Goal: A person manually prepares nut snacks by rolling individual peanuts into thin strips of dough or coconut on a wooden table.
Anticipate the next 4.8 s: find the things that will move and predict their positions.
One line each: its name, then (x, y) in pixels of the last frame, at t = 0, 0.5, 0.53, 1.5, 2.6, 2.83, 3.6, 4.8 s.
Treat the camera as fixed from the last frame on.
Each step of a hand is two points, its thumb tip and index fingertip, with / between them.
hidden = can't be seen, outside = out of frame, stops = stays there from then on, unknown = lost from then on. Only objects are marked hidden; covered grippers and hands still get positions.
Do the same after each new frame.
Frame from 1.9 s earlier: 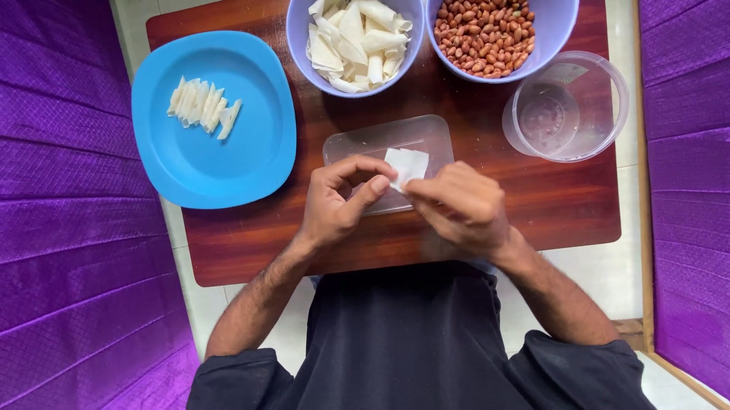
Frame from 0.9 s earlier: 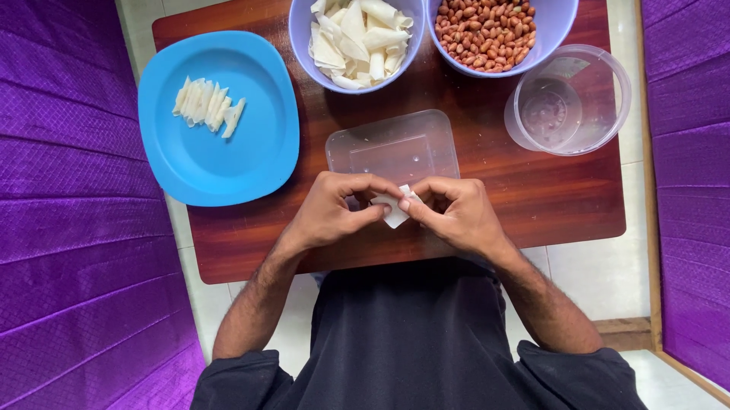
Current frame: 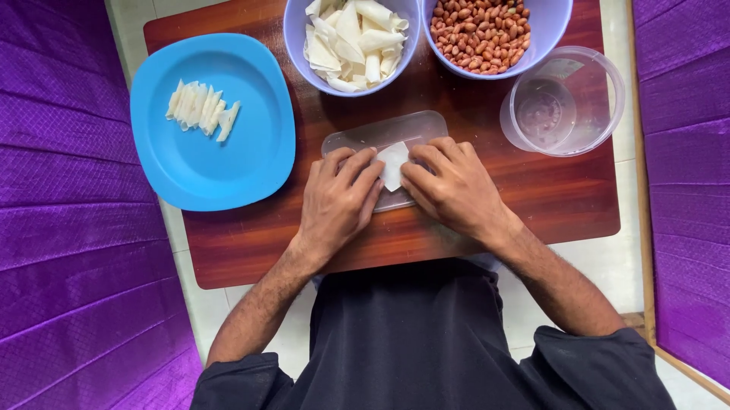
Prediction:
left hand: (381, 179)/(384, 167) (386, 182)/(383, 173) (386, 182)/(383, 173) (439, 68)/(435, 51) outside (443, 35)/(439, 27) outside (384, 183)/(383, 175)
right hand: (409, 176)/(404, 169) (508, 49)/(498, 35) (515, 36)/(503, 22) (519, 8)/(523, 19) (474, 17)/(493, 3) outside outside (407, 158)/(399, 152)

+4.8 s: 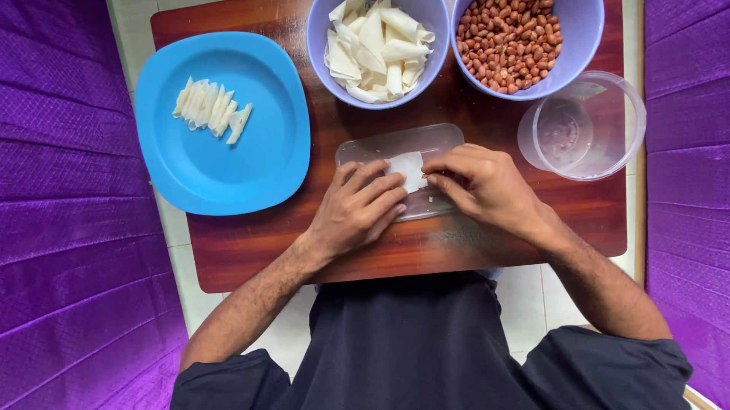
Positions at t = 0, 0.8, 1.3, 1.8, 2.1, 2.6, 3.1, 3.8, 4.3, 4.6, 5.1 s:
left hand: (404, 201)/(403, 192) (397, 192)/(396, 188) (398, 192)/(396, 190) (396, 190)/(396, 189) (397, 190)/(396, 192) (398, 190)/(395, 189) (400, 184)/(395, 186) (401, 182)/(396, 183) stops
right hand: (430, 176)/(422, 170) (411, 186)/(407, 184) (409, 191)/(406, 188) (408, 190)/(406, 189) (410, 190)/(407, 187) (409, 187)/(408, 184) (410, 186)/(411, 183) (409, 183)/(413, 183) (408, 182)/(414, 184) (409, 185)/(414, 186) (408, 179)/(415, 180)

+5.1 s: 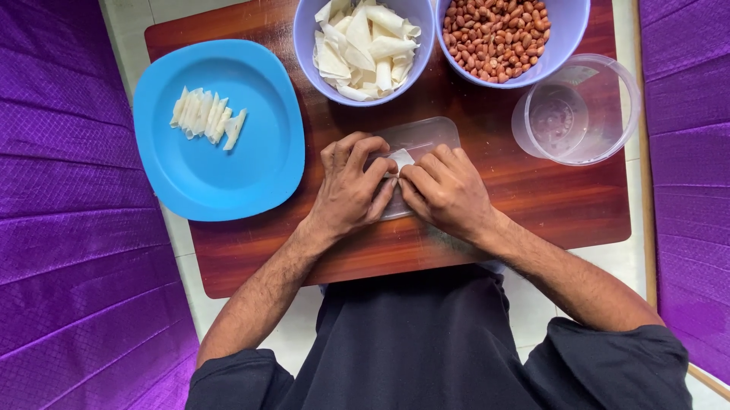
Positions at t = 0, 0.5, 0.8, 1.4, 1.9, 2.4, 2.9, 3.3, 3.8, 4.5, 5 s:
thin white dough square wrapper: (399, 162) (398, 164) (395, 165) (391, 166) (389, 168) (387, 167) (384, 166) (384, 165) (385, 163) (386, 165) (391, 174)
right hand: (400, 175)/(407, 174) (401, 176)/(404, 175) (405, 176)/(403, 171) (401, 175)/(403, 173) (398, 175)/(401, 175) (398, 174)/(401, 172) (394, 170)/(398, 168) (396, 167)/(396, 167) (396, 162)/(398, 165) (396, 163)/(393, 161) (394, 169)/(401, 172)

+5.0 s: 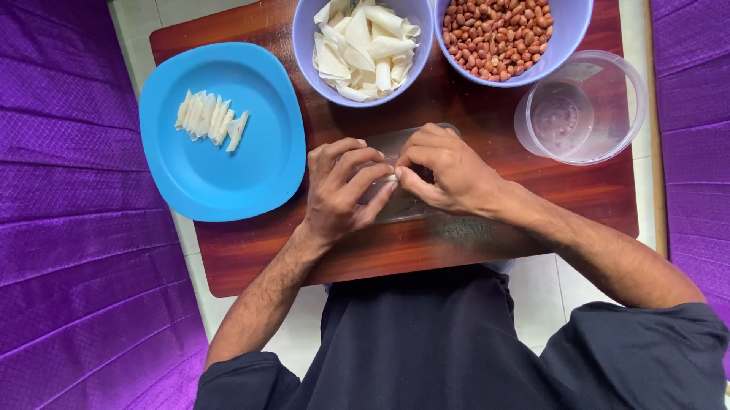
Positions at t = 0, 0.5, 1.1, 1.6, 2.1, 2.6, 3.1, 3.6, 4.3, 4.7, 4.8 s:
thin white dough square wrapper: (392, 177) (395, 168) (430, 153) (420, 151) (403, 153) (393, 151) (389, 144) (389, 140) (390, 145) stops
left hand: (393, 179)/(393, 171) (399, 174)/(386, 149) (425, 159)/(420, 151) (426, 163)/(420, 141) (408, 156)/(409, 145) (394, 157)/(373, 139) (393, 156)/(368, 147) (393, 150)/(369, 143) stops
right hand: (396, 171)/(403, 174) (410, 174)/(400, 157) (436, 149)/(434, 148) (432, 150)/(429, 143) (453, 147)/(466, 120) (509, 160)/(549, 93) (404, 182)/(394, 180) (409, 177)/(394, 177) (409, 176)/(403, 167) (395, 164)/(398, 129) (395, 161)/(397, 134)

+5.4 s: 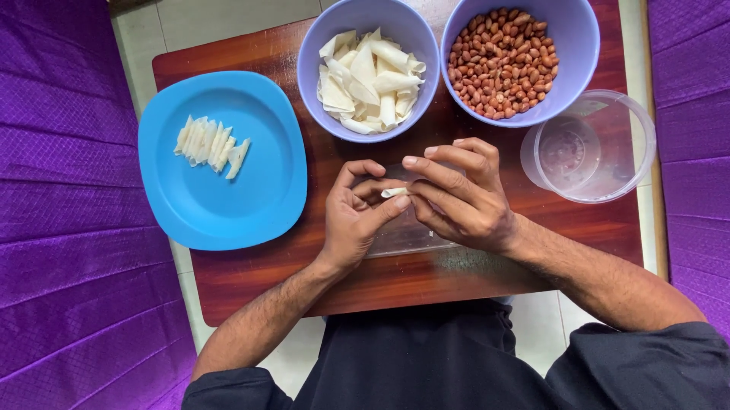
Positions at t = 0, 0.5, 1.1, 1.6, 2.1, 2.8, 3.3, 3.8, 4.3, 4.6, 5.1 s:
left hand: (407, 199)/(382, 174) (404, 198)/(382, 173) (407, 199)/(385, 176) (410, 204)/(400, 189) (407, 198)/(397, 192) (401, 195)/(381, 186) (398, 190)/(370, 186) (402, 196)/(370, 203) (406, 193)/(383, 204) stops

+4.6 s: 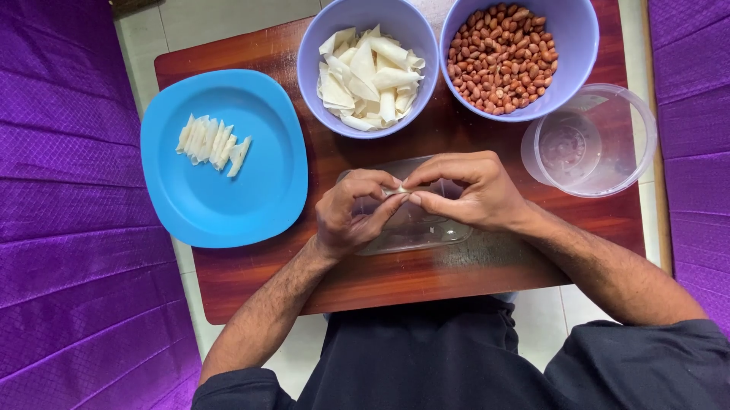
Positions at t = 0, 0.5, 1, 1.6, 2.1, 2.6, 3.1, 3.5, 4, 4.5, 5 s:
thin white dough square wrapper: (400, 191) (405, 187) (402, 190) (404, 189) (403, 181) (402, 191) (409, 186) (405, 188) (384, 184) (398, 182) (407, 187)
left hand: (405, 192)/(382, 200) (400, 192)/(381, 196) (409, 192)/(403, 179) (406, 190)/(406, 185) (390, 179)/(391, 175) (413, 193)/(408, 180) (409, 192)/(405, 182) (406, 191)/(405, 185) (394, 189)/(362, 171) (398, 193)/(379, 155) (405, 195)/(378, 158)
right hand: (412, 197)/(404, 187) (417, 187)/(414, 181) (411, 189)/(410, 183) (414, 185)/(410, 185) (420, 182)/(417, 184) (414, 185)/(410, 184) (412, 188)/(415, 173) (410, 186)/(408, 181) (408, 195)/(405, 189) (415, 202)/(413, 203) (412, 192)/(405, 178)

